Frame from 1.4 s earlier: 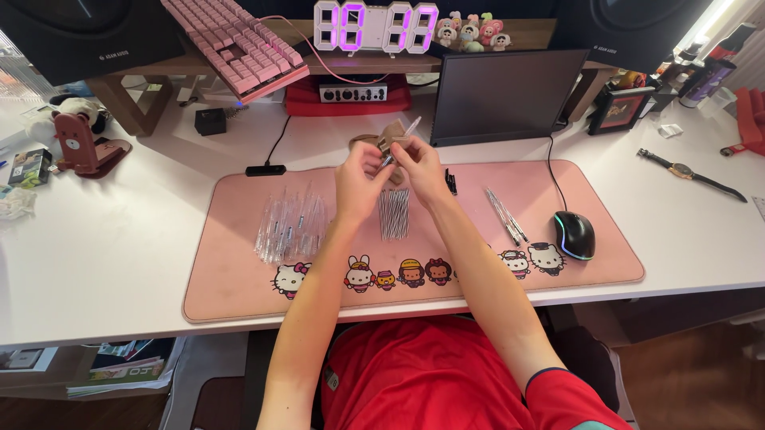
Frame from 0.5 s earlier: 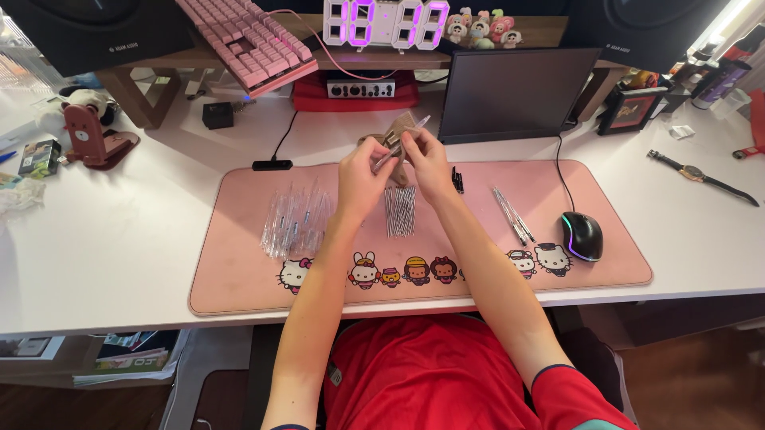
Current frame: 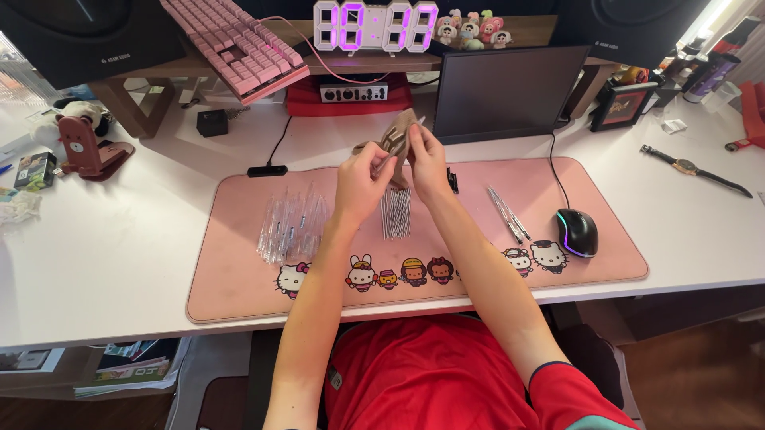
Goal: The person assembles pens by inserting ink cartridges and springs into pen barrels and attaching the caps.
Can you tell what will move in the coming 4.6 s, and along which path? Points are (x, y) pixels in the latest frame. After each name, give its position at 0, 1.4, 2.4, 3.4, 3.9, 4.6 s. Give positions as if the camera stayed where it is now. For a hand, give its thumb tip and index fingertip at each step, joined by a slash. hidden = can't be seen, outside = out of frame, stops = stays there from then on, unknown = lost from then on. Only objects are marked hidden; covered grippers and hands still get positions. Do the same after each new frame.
clear pen barrel: (398, 146) (378, 146) (375, 150) (387, 155) (387, 156) (387, 145)
left hand: (395, 159)/(388, 161) (386, 154)/(378, 141) (374, 153)/(368, 140) (390, 162)/(384, 159) (388, 157)/(389, 162) (382, 157)/(378, 161)
right hand: (412, 129)/(401, 132) (411, 126)/(404, 126) (387, 138)/(381, 144) (404, 133)/(398, 150) (394, 137)/(390, 148) (394, 136)/(392, 137)

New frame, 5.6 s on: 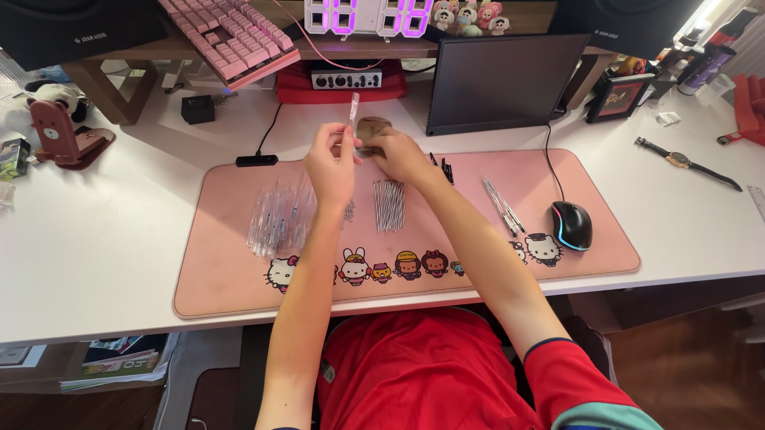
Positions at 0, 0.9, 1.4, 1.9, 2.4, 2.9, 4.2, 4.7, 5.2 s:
clear pen barrel: (350, 127) (323, 125) (323, 124) (327, 123) (378, 162) stops
small metal spring: hidden hidden hidden (364, 153) (403, 130) (417, 128) (407, 132) stops
left hand: (347, 127)/(349, 130) (315, 122)/(323, 121) (316, 120)/(324, 120) (321, 123)/(329, 120) (383, 154)/(388, 156) stops
right hand: (374, 158)/(366, 146) (352, 198)/(358, 193) (352, 196)/(355, 190) (369, 161)/(365, 151) (409, 132)/(407, 125) (420, 126)/(420, 120) (411, 131)/(409, 127) stops

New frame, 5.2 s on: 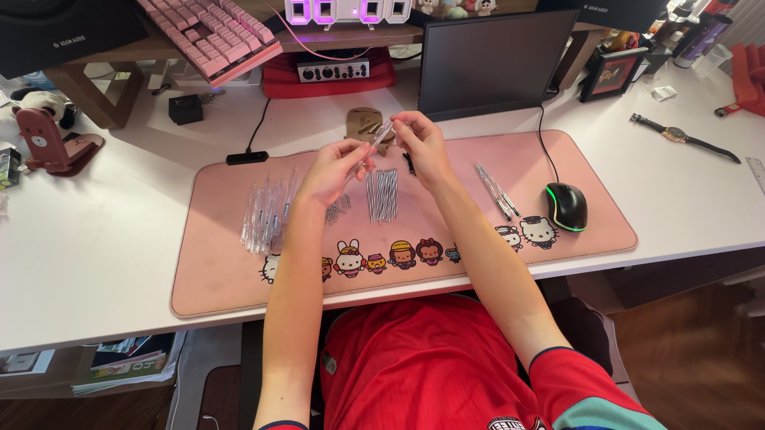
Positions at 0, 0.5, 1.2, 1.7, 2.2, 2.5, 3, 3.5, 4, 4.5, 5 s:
clear pen barrel: (368, 153) (379, 155) (354, 175) (354, 184) (356, 185) (362, 176) (408, 233) (396, 238) stops
thin white ink cartridge: hidden hidden hidden hidden (410, 207) (408, 195) (439, 149) (384, 145) (333, 118) (368, 124) (373, 127)
left hand: (369, 145)/(373, 148) (379, 156)/(382, 158) (355, 165)/(347, 160) (355, 173)/(347, 165) (357, 176)/(351, 166) (375, 169)/(365, 154) (410, 240)/(412, 222) (392, 148)/(387, 148) (338, 134)/(344, 139) (366, 140)/(363, 141) (367, 145)/(370, 147)
right hand: (397, 122)/(393, 118) (388, 128)/(382, 122) (400, 184)/(406, 189) (399, 187)/(407, 188) (404, 196)/(410, 192) (398, 187)/(412, 188) (436, 142)/(440, 149) (395, 136)/(393, 136) (362, 145)/(361, 136) (376, 116)/(368, 120) (365, 130)/(366, 133)

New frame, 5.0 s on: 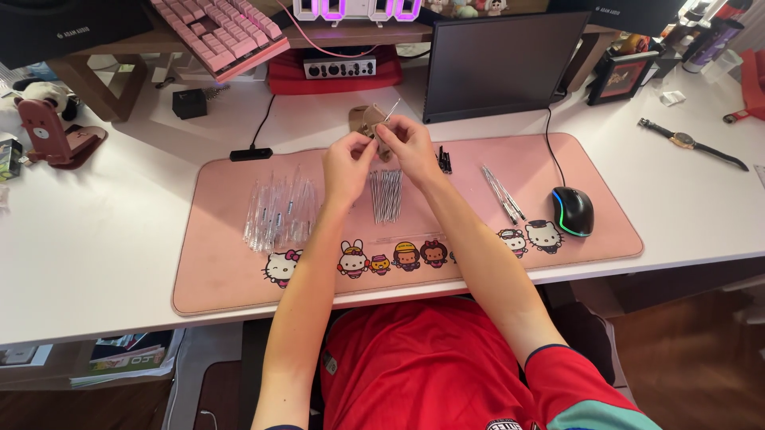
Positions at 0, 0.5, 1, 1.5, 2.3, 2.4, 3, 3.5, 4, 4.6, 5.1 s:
thin white ink cartridge: (381, 124) (383, 130) (382, 128) (377, 138) (388, 133) (387, 133) (367, 133) (360, 128) (373, 134) (373, 131) (366, 128)
left hand: (375, 143)/(378, 145) (380, 145)/(379, 151) (380, 146)/(379, 149) (378, 144)/(377, 144) (379, 148)/(391, 144) (373, 140)/(387, 132) (373, 131)/(377, 131) (361, 124)/(356, 128) (376, 134)/(368, 135) (373, 138)/(372, 137) (364, 134)/(365, 134)
right hand: (374, 127)/(375, 131) (391, 109)/(387, 112) (384, 118)/(386, 127) (381, 121)/(381, 131) (399, 108)/(396, 122) (403, 107)/(399, 121) (386, 116)/(382, 122) (382, 118)/(377, 122) (373, 128)/(368, 132) (378, 118)/(376, 129) (379, 93)/(377, 104)

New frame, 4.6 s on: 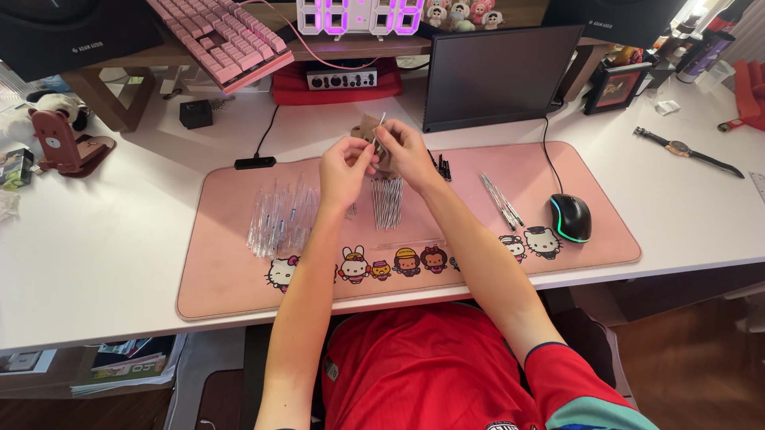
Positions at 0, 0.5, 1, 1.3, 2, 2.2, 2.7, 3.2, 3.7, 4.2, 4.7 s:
clear pen barrel: (404, 244) (404, 244) (404, 244) (404, 244) (404, 244) (404, 244) (404, 244) (408, 239) (407, 206) (385, 180) (387, 183)
brown cloth: (375, 142) (375, 130) (378, 112) (373, 140) stops
thin white ink cartridge: (373, 141) (365, 137) (337, 123) (339, 124) (395, 148) (399, 149) (448, 137) (449, 137) (445, 129) (438, 130) (434, 134)
left hand: (373, 147)/(371, 147) (364, 144)/(365, 144) (334, 132)/(339, 135) (335, 131)/(337, 133) (394, 155)/(394, 154) (399, 161)/(397, 157) (432, 225)/(423, 203) (432, 246)/(419, 237) (423, 204)/(425, 205) (396, 163)/(401, 167) (400, 167)/(403, 169)
right hand: (377, 128)/(376, 138) (378, 104)/(377, 115) (410, 76)/(407, 77) (384, 124)/(386, 116) (400, 135)/(395, 138) (404, 134)/(398, 137) (464, 110)/(460, 106) (466, 111)/(463, 107) (466, 109)/(465, 104) (461, 111)/(463, 104) (456, 113)/(457, 104)

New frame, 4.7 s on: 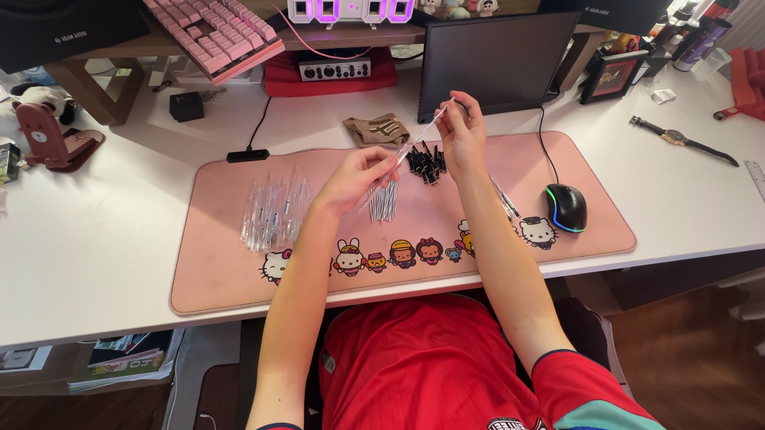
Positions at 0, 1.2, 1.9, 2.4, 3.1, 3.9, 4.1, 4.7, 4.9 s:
clear pen barrel: (384, 176) (376, 170) (373, 171) (373, 167) (370, 168) (398, 194) (403, 227) (406, 233) (406, 233)
thin white ink cartridge: (430, 125) (388, 152) (377, 164) (374, 165) (371, 165) (398, 194) (403, 227) (406, 233) (406, 233)
left hand: (397, 159)/(399, 161) (390, 149)/(392, 154) (386, 146)/(388, 150) (382, 142)/(385, 146) (380, 138)/(382, 145) (417, 186)/(417, 181) (423, 224)/(419, 219) (425, 234)/(415, 225) (423, 235)/(415, 225)
right hand: (453, 103)/(454, 94) (406, 126)/(407, 118) (397, 130)/(392, 127) (393, 136)/(389, 127) (393, 138)/(388, 124) (429, 125)/(430, 123) (443, 139)/(447, 141) (451, 157)/(453, 157) (454, 159)/(453, 160)

